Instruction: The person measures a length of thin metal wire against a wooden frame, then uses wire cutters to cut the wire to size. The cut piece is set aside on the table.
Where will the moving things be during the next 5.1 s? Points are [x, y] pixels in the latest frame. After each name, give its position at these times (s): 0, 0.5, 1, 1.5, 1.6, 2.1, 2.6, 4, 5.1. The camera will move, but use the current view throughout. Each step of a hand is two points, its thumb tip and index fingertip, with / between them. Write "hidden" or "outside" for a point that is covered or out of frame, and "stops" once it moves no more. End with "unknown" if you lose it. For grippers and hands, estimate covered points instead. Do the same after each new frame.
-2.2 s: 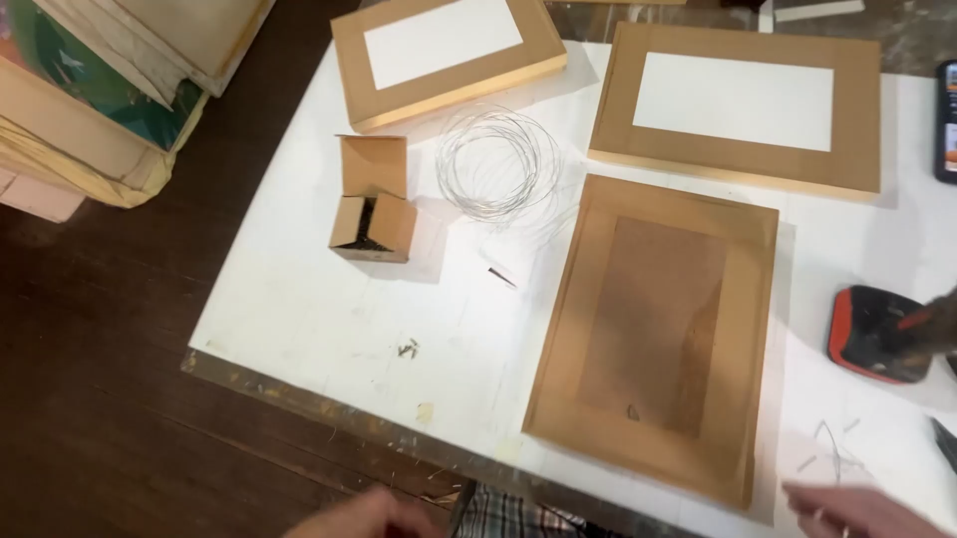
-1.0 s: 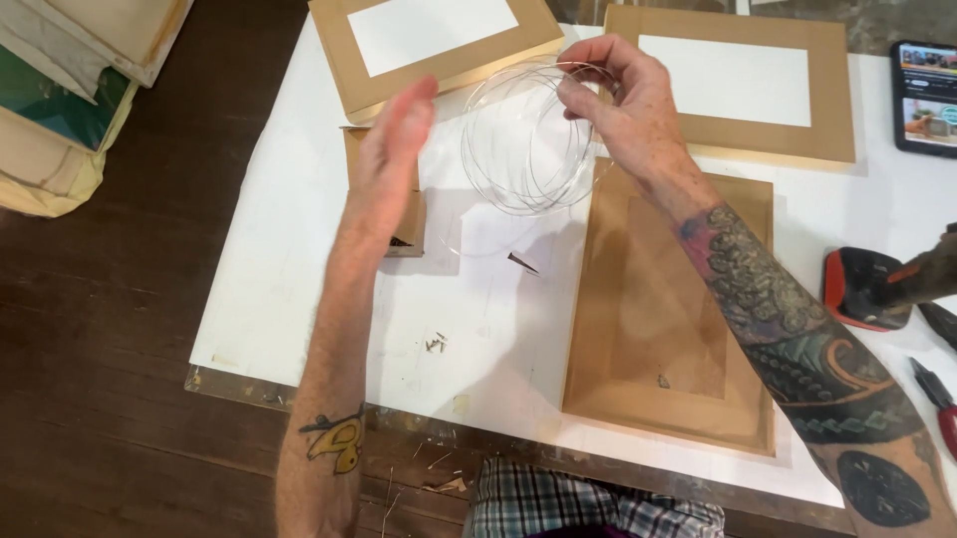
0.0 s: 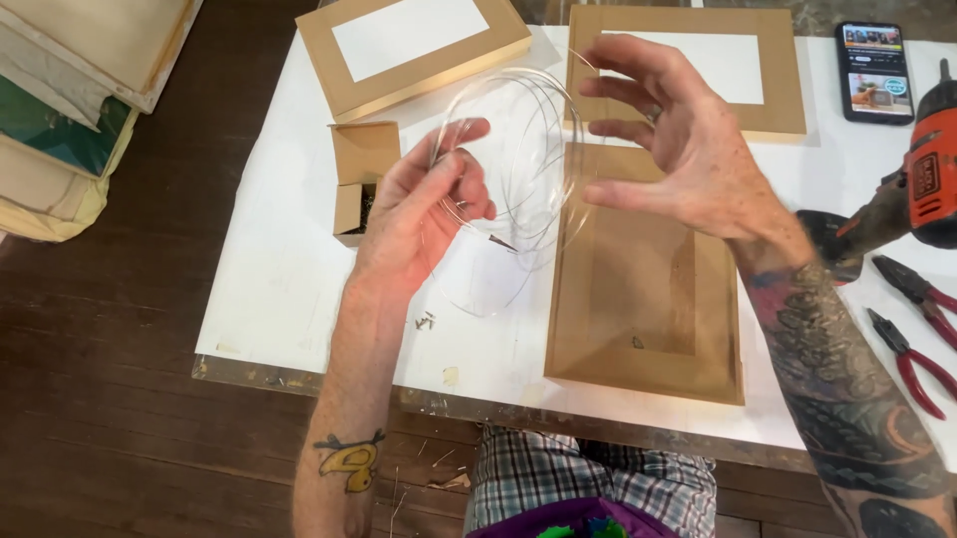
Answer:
coil of thin metal wire: [505, 164] [505, 160] [530, 185] [517, 179] [520, 179] [557, 207] [559, 216] [582, 202] [596, 213]
left hand: [455, 159]/[482, 129] [423, 142]/[450, 111] [471, 173]/[476, 123] [453, 137]/[473, 107] [452, 139]/[470, 106] [451, 156]/[463, 123] [454, 187]/[464, 135] [504, 194]/[526, 198] [529, 199]/[546, 193]
right hand: [586, 198]/[596, 53] [600, 204]/[589, 162] [621, 211]/[619, 165] [638, 253]/[637, 231] [630, 261]/[627, 241] [634, 256]/[635, 260] [659, 242]/[655, 253] [672, 247]/[651, 234] [681, 253]/[672, 227]

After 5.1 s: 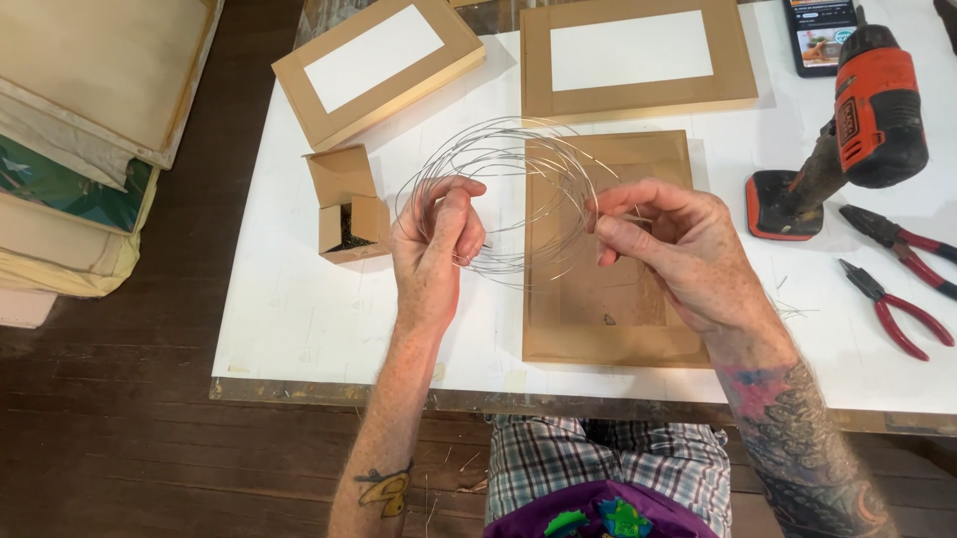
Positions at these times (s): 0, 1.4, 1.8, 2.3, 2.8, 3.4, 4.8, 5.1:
coil of thin metal wire: [501, 199] [513, 195] [521, 195] [519, 199] [514, 202] [520, 212] [524, 208] [522, 226]
left hand: [461, 195]/[478, 188] [474, 194]/[491, 188] [481, 195]/[497, 188] [482, 204]/[497, 199] [478, 209]/[484, 196] [480, 251]/[451, 140] [489, 227]/[479, 150] [494, 222]/[504, 178]
right hand: [604, 226]/[596, 203] [610, 220]/[606, 190] [620, 214]/[614, 195] [630, 214]/[612, 207] [632, 184]/[628, 168] [628, 170]/[614, 163] [604, 129]/[594, 126] [581, 142]/[566, 144]

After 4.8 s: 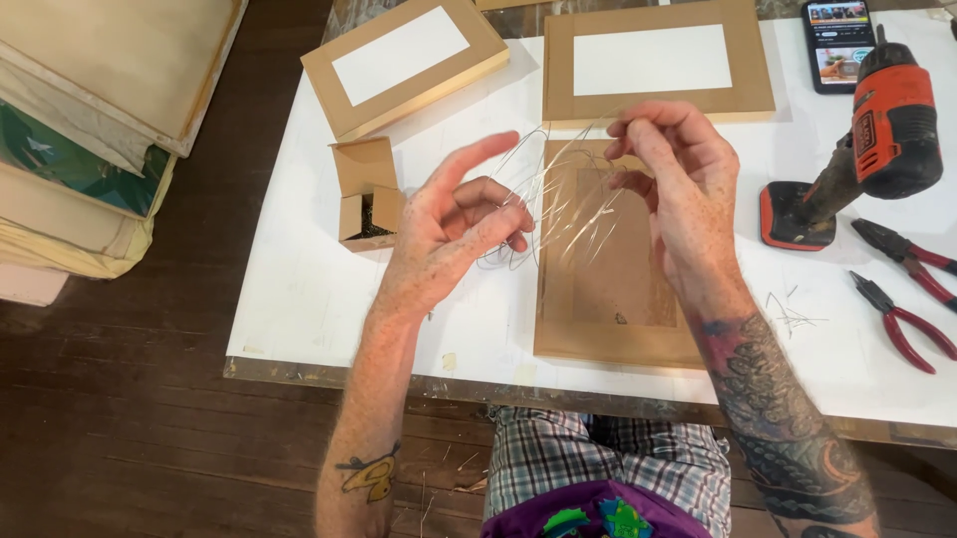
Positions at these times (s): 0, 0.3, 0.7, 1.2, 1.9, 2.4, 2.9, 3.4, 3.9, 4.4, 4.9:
coil of thin metal wire: [553, 197] [551, 214] [560, 215] [561, 215] [577, 225] [565, 207] [532, 147] [533, 152] [564, 163] [537, 157] [490, 155]
left hand: [521, 212]/[515, 139] [527, 207]/[539, 166] [521, 206]/[539, 170] [515, 191]/[520, 187] [530, 199]/[536, 203] [518, 175]/[523, 175] [511, 169]/[507, 160] [497, 156]/[498, 153] [534, 190]/[483, 130] [497, 168]/[473, 127] [400, 151]/[405, 110]
right hand: [635, 125]/[625, 122] [612, 137]/[597, 138] [631, 125]/[615, 117] [660, 126]/[649, 125] [628, 138]/[618, 137] [652, 162]/[653, 169] [527, 226]/[536, 215] [536, 257]/[539, 259] [565, 259]/[565, 252] [569, 302]/[579, 300] [613, 249]/[629, 232]

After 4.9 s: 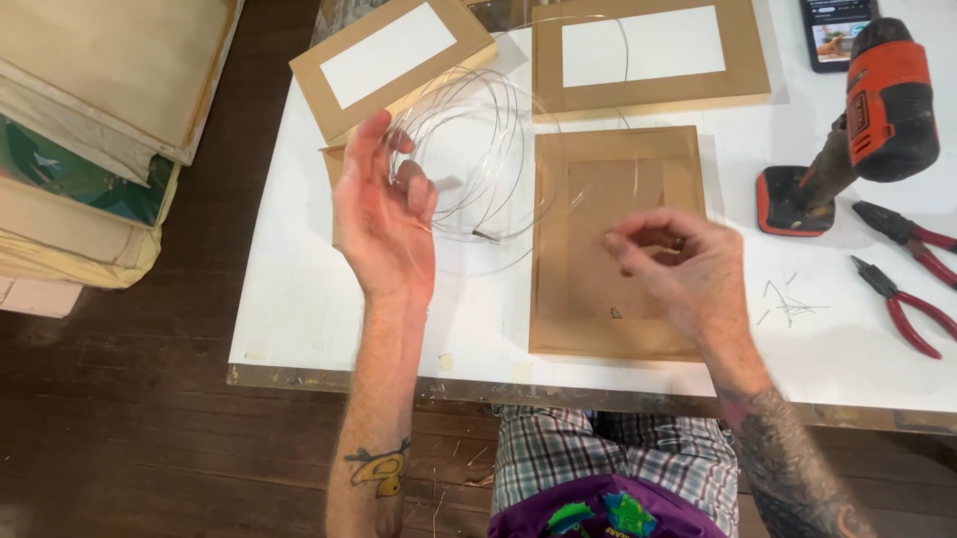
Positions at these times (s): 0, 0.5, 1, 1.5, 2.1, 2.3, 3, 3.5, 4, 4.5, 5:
coil of thin metal wire: [471, 157] [495, 212] [554, 265] [551, 231] [529, 170] [521, 173] [519, 173] [526, 175] [518, 172] [507, 172] [501, 171]
left hand: [377, 158]/[382, 116] [443, 165]/[437, 121] [511, 184]/[541, 144] [519, 207]/[544, 139] [532, 187]/[535, 129] [526, 183]/[517, 127] [529, 177]/[529, 150] [524, 172]/[529, 133] [540, 175]/[550, 158] [537, 172]/[556, 153] [515, 164]/[530, 132]
right hand: [602, 246]/[618, 228] [657, 176]/[656, 143] [596, 186]/[586, 126] [593, 180]/[610, 148] [551, 171]/[559, 195] [541, 167]/[550, 189] [574, 184]/[569, 180] [566, 246]/[552, 195] [570, 226]/[558, 199] [575, 209]/[565, 187] [589, 253]/[575, 236]

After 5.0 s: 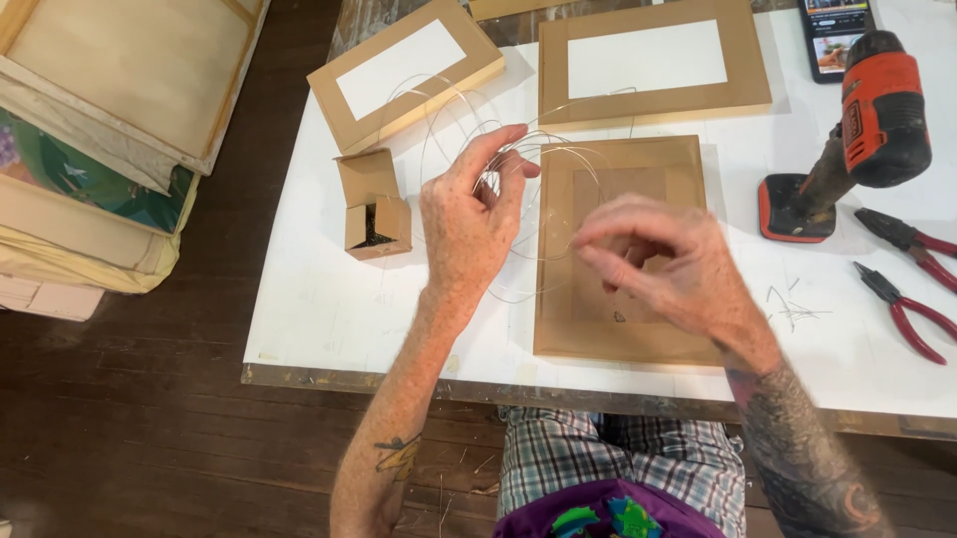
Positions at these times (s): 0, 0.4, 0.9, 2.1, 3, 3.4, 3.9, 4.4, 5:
coil of thin metal wire: [501, 172] [531, 195] [525, 170] [471, 242] [388, 174] [428, 215] [474, 157] [461, 170] [478, 160]
left hand: [514, 165]/[528, 135] [505, 140]/[527, 123] [466, 127]/[485, 104] [430, 202]/[437, 186] [316, 167]/[299, 81] [377, 192]/[387, 98] [444, 153]/[458, 166] [421, 243]/[463, 204] [525, 300]/[526, 297]
right hand: [584, 249]/[570, 233] [639, 196]/[635, 185] [647, 194]/[642, 194] [638, 92]/[623, 105] [733, 176]/[688, 158] [830, 90]/[799, 87] [646, 289]/[603, 272] [580, 286]/[582, 304] [563, 304]/[570, 296]

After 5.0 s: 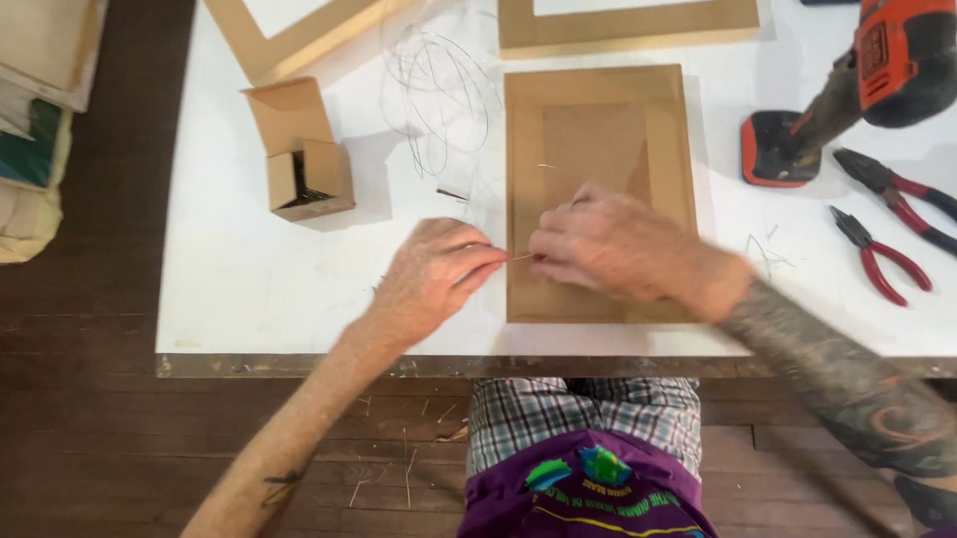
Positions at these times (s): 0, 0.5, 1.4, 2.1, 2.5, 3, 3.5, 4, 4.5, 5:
coil of thin metal wire: [437, 97] [451, 107] [548, 144] [538, 162] [528, 142] [536, 163] [514, 153] [517, 157] [520, 138] [533, 132]
left hand: [500, 269]/[501, 265] [472, 283]/[482, 281] [466, 279]/[466, 274] [460, 266]/[464, 266] [457, 265]/[464, 270] [473, 276]/[470, 278] stops
right hand: [544, 273]/[552, 263] [720, 289]/[695, 273] [706, 277]/[719, 278] [708, 282]/[712, 285] [711, 282]/[715, 285] [706, 284]/[717, 286] [705, 281]/[723, 283] [708, 281]/[724, 280] [711, 285]/[724, 287] [711, 280]/[731, 282]

